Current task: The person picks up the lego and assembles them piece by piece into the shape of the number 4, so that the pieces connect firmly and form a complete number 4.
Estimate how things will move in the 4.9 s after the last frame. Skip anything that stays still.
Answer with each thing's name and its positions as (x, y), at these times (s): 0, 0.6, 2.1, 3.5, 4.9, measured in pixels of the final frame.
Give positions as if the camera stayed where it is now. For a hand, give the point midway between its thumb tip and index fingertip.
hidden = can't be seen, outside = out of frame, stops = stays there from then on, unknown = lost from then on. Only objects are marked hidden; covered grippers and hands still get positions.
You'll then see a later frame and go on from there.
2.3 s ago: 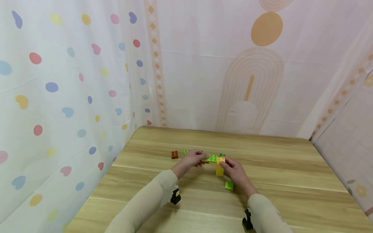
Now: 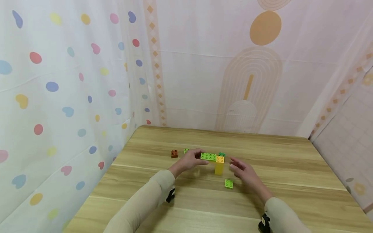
small lime green square brick: (228, 184) (228, 184) (230, 178) (221, 157) (219, 158)
right hand: (221, 161) (223, 177) (222, 177) (213, 157) (211, 157)

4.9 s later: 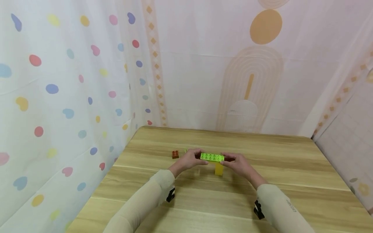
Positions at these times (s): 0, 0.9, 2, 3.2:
right hand: (211, 157) (212, 158) (219, 156) (217, 157)

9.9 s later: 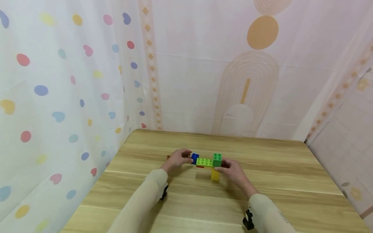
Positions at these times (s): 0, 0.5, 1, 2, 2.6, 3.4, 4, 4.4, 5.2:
blue square brick: (195, 158) (194, 158) (194, 159) (189, 151) (192, 152) (194, 152) (199, 154) (200, 156) (201, 157)
left hand: (184, 155) (186, 156) (185, 158) (180, 150) (183, 151) (185, 151) (190, 152) (191, 154) (193, 156)

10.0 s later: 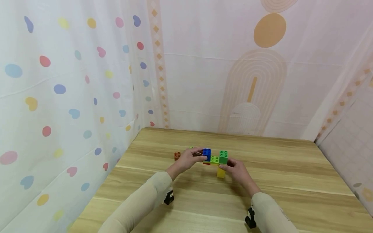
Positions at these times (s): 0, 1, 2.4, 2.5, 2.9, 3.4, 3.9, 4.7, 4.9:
left hand: (197, 153) (197, 152) (198, 153) (198, 153) (198, 151) (198, 150) (198, 150) (188, 139) unknown

